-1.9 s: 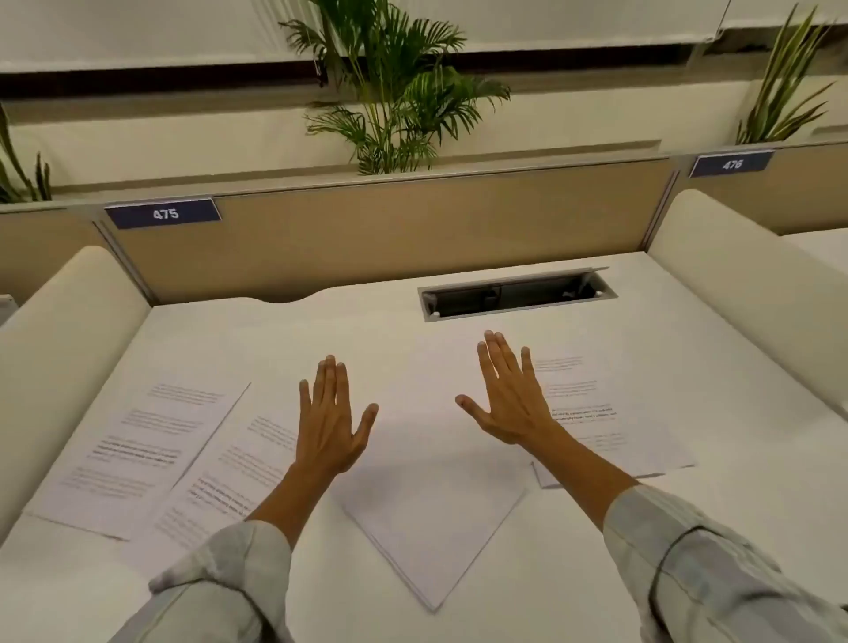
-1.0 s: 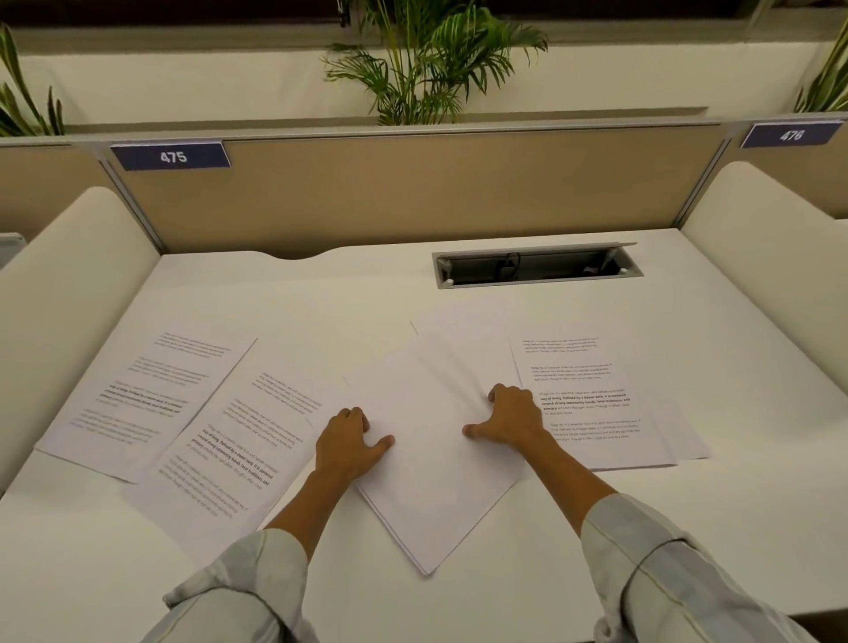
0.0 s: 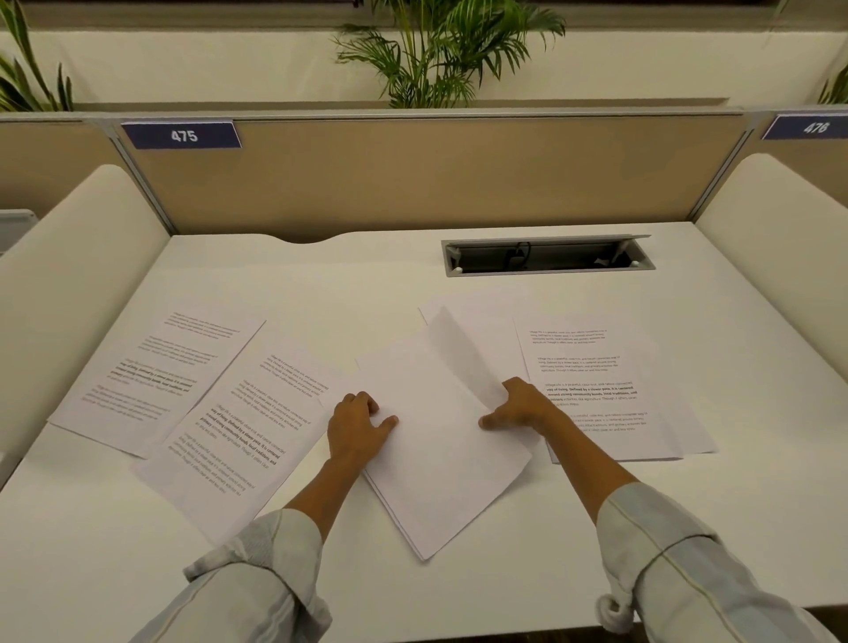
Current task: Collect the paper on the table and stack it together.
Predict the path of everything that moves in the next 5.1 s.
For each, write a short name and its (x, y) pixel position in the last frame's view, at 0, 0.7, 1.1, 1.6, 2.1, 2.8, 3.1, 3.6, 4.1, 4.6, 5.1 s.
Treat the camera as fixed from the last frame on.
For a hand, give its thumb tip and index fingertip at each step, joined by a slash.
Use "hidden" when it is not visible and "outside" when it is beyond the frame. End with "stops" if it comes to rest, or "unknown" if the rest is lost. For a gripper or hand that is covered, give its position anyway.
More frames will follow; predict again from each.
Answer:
stack of printed paper: (437, 437) (395, 296) (394, 336) (384, 349) (391, 321) (364, 312) (322, 329) (331, 355) (334, 429) (388, 372) (414, 360)
printed paper sheets: (488, 329) (488, 329) (488, 329) (488, 329) (488, 329) (488, 329) (469, 343) (438, 312) (380, 340) hidden hidden
left hand: (396, 418)/(375, 413) (450, 304)/(422, 303) (400, 357)/(395, 339) (376, 364)/(370, 334) (368, 309)/(357, 283) (353, 359)/(346, 344) (323, 373)/(311, 357) (326, 397)/(319, 376) (353, 386)/(361, 369) (367, 370)/(370, 360) (396, 396)/(390, 372)
right hand: (479, 422)/(499, 393) (443, 371)/(428, 334) (435, 338)/(465, 313) (431, 346)/(429, 329) (431, 320)/(432, 288) (455, 319)/(459, 319) (450, 385)/(468, 377) (457, 314)/(455, 306) (453, 333)/(451, 322) (455, 358)/(452, 349) (528, 422)/(557, 404)

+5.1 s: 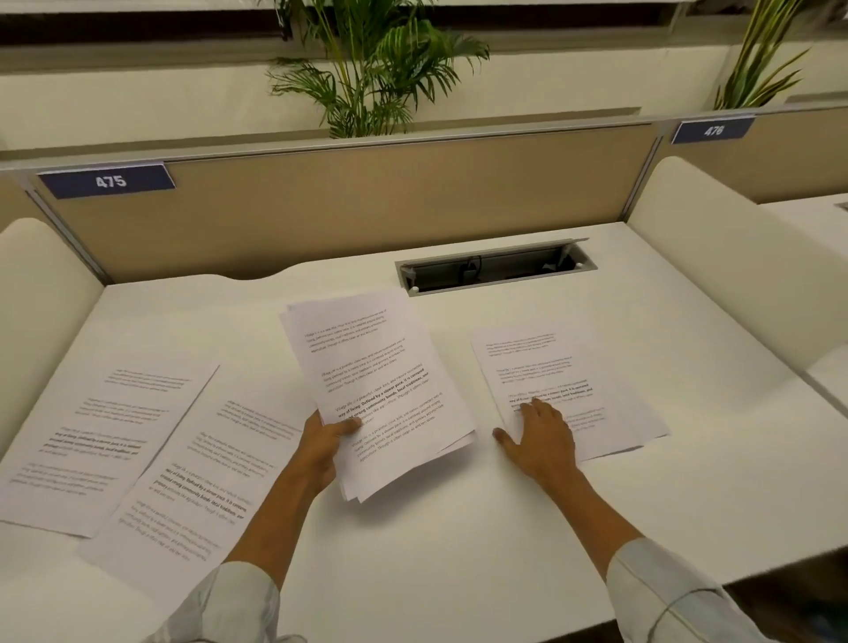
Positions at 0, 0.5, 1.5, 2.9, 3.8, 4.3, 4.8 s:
stack of printed paper: (378, 388) (402, 386) (419, 379) (403, 383) (374, 385) (401, 396) (409, 407)
printed paper sheets: (550, 391) (520, 349) hidden hidden hidden hidden hidden
printed paper sheets: (643, 418) (643, 418) (643, 418) (426, 360) hidden hidden hidden
printed paper sheets: (205, 488) (205, 488) (205, 488) (205, 488) (205, 488) (228, 486) (222, 419)
left hand: (364, 426)/(356, 402) (385, 423)/(378, 398) (402, 403)/(396, 388) (381, 401)/(383, 386) (244, 432)/(236, 436) (216, 491)/(155, 462) (203, 408)/(196, 392)
right hand: (499, 433)/(524, 410) (536, 378)/(536, 353) (512, 411)/(532, 388) (480, 392)/(483, 381) (414, 415)/(415, 395) (431, 427)/(434, 410) (439, 437)/(442, 417)

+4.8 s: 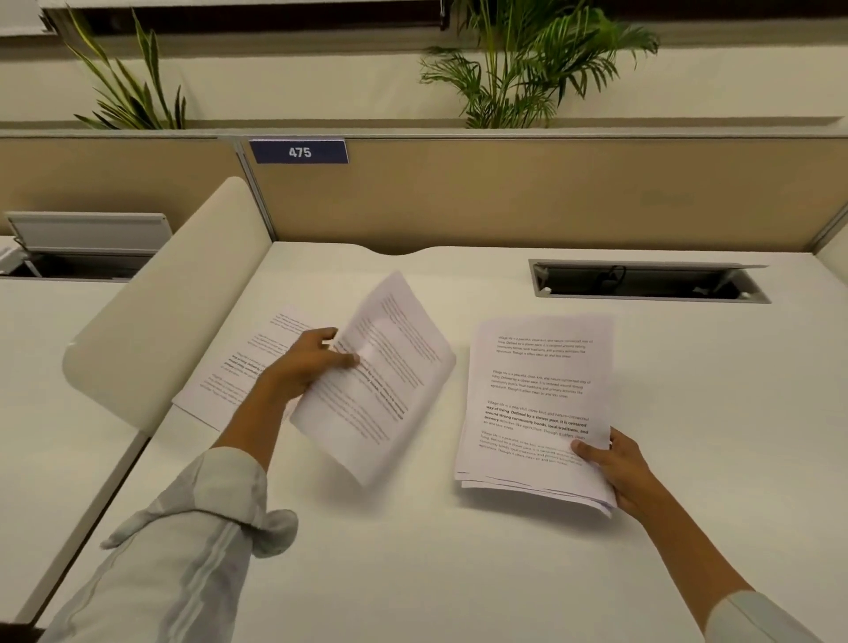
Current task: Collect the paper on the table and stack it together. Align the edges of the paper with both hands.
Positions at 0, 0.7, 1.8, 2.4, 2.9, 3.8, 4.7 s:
stack of printed paper: (539, 408) (488, 378) (454, 372) (471, 389) (454, 353) (480, 336) (456, 321)
printed paper sheets: (376, 378) (456, 364) hidden hidden hidden hidden hidden
printed paper sheets: (245, 365) (245, 365) (279, 368) (412, 341) hidden hidden hidden
left hand: (362, 364)/(354, 348) (446, 377)/(401, 368) (292, 410)/(279, 398) (454, 379)/(437, 365) (414, 352)/(391, 356) (455, 293)/(438, 271) (436, 326)/(433, 318)
right hand: (570, 446)/(572, 426) (507, 395)/(501, 380) (495, 417)/(494, 392) (484, 426)/(482, 397) (502, 406)/(500, 380) (510, 337)/(513, 307) (517, 379)/(504, 379)

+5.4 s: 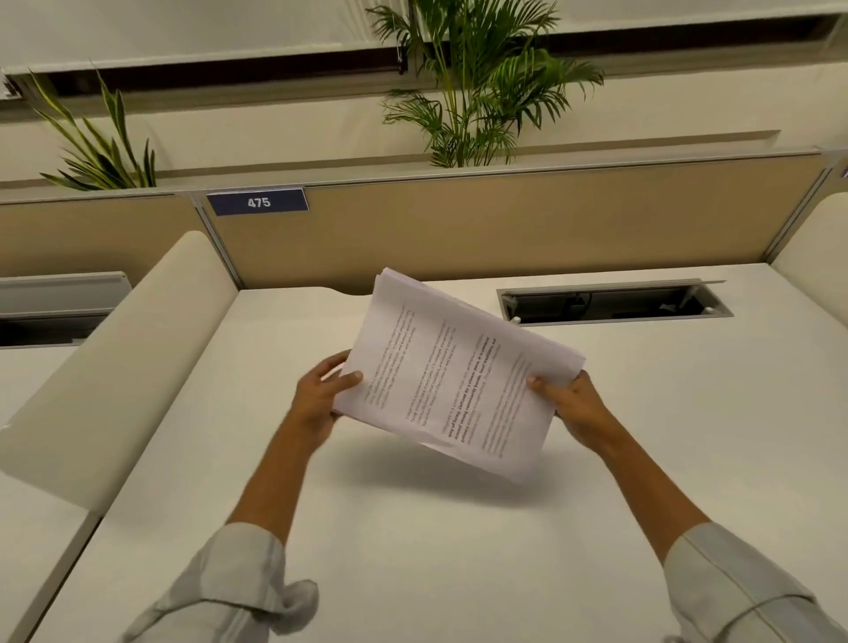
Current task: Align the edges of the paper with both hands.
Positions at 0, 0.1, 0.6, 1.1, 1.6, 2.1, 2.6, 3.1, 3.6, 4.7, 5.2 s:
stack of printed paper: (457, 377) (452, 372) (445, 389) (447, 383) (448, 383) (442, 379) (439, 367) (425, 331) (438, 356) (426, 354) (427, 345)
left hand: (362, 377)/(358, 360) (369, 379)/(363, 360) (392, 380)/(382, 360) (370, 332)/(379, 339) (386, 360)/(384, 338) (361, 332)/(353, 311) (370, 346)/(355, 363) (414, 355)/(401, 343) (412, 366)/(405, 344) (396, 384)/(395, 361) (396, 396)/(397, 380)
right hand: (527, 378)/(526, 355) (527, 367)/(525, 343) (506, 386)/(505, 361) (500, 388)/(499, 359) (502, 395)/(501, 365) (505, 374)/(499, 362) (492, 398)/(490, 378) (467, 397)/(475, 369) (473, 375)/(467, 353) (477, 403)/(463, 390) (474, 400)/(471, 381)

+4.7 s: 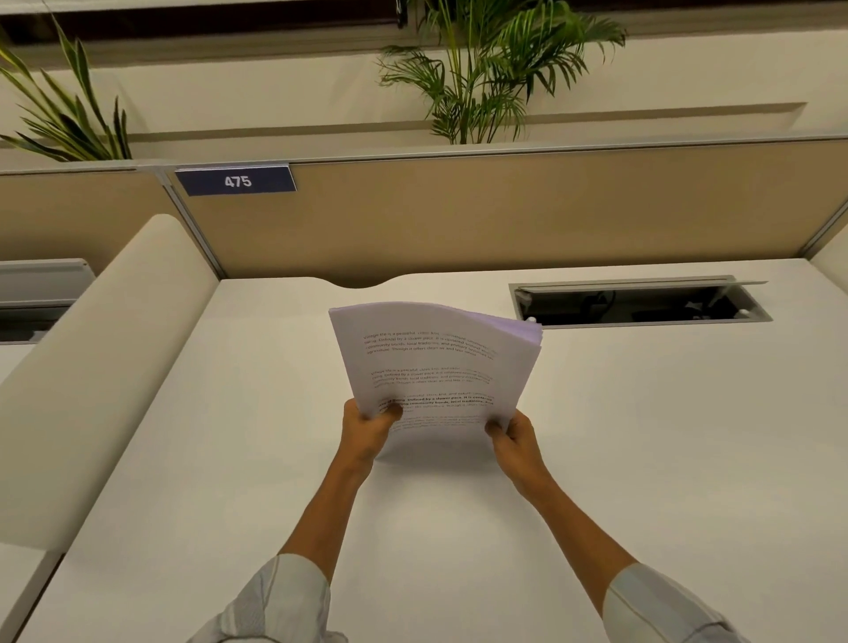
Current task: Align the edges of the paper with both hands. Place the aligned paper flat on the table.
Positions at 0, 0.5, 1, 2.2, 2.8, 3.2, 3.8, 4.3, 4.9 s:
stack of printed paper: (436, 371) (436, 357) (434, 365) (446, 316) (481, 294) (473, 329) (469, 333) (458, 340) (458, 342)
left hand: (402, 409)/(401, 382) (401, 420)/(402, 399) (405, 430)/(385, 405) (435, 358)/(428, 357) (414, 334)/(409, 333) (394, 308)/(392, 313) (415, 327)/(409, 314) (404, 335)/(394, 318) (401, 332)/(394, 317)
right hand: (492, 426)/(477, 412) (489, 421)/(486, 399) (493, 424)/(486, 400) (496, 367)/(487, 350) (518, 298)/(527, 272) (542, 330)/(538, 321) (517, 367)/(521, 350) (515, 370)/(520, 349) (511, 363)/(521, 340)

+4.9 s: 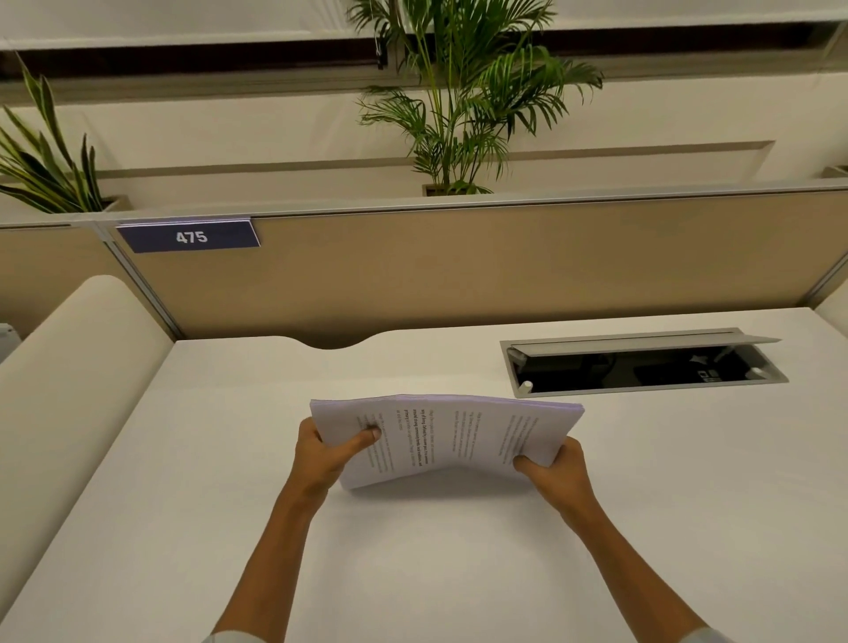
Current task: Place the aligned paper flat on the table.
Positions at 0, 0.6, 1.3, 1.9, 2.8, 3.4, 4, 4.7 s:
stack of printed paper: (445, 435) (449, 431) (494, 368) (445, 409) (437, 405) (435, 393) (436, 407) (438, 412)
left hand: (376, 430)/(368, 407) (385, 412)/(373, 397) (378, 430)/(369, 414) (405, 433)/(409, 409) (398, 462)/(401, 433) (396, 456)/(398, 447) (398, 451)/(399, 448) (377, 478)/(388, 482)
right hand: (508, 455)/(520, 428) (526, 462)/(529, 443) (529, 394)/(532, 369) (479, 429)/(481, 412) (474, 448)/(470, 428) (463, 440)/(464, 432) (461, 443)/(467, 442) (501, 474)/(505, 472)

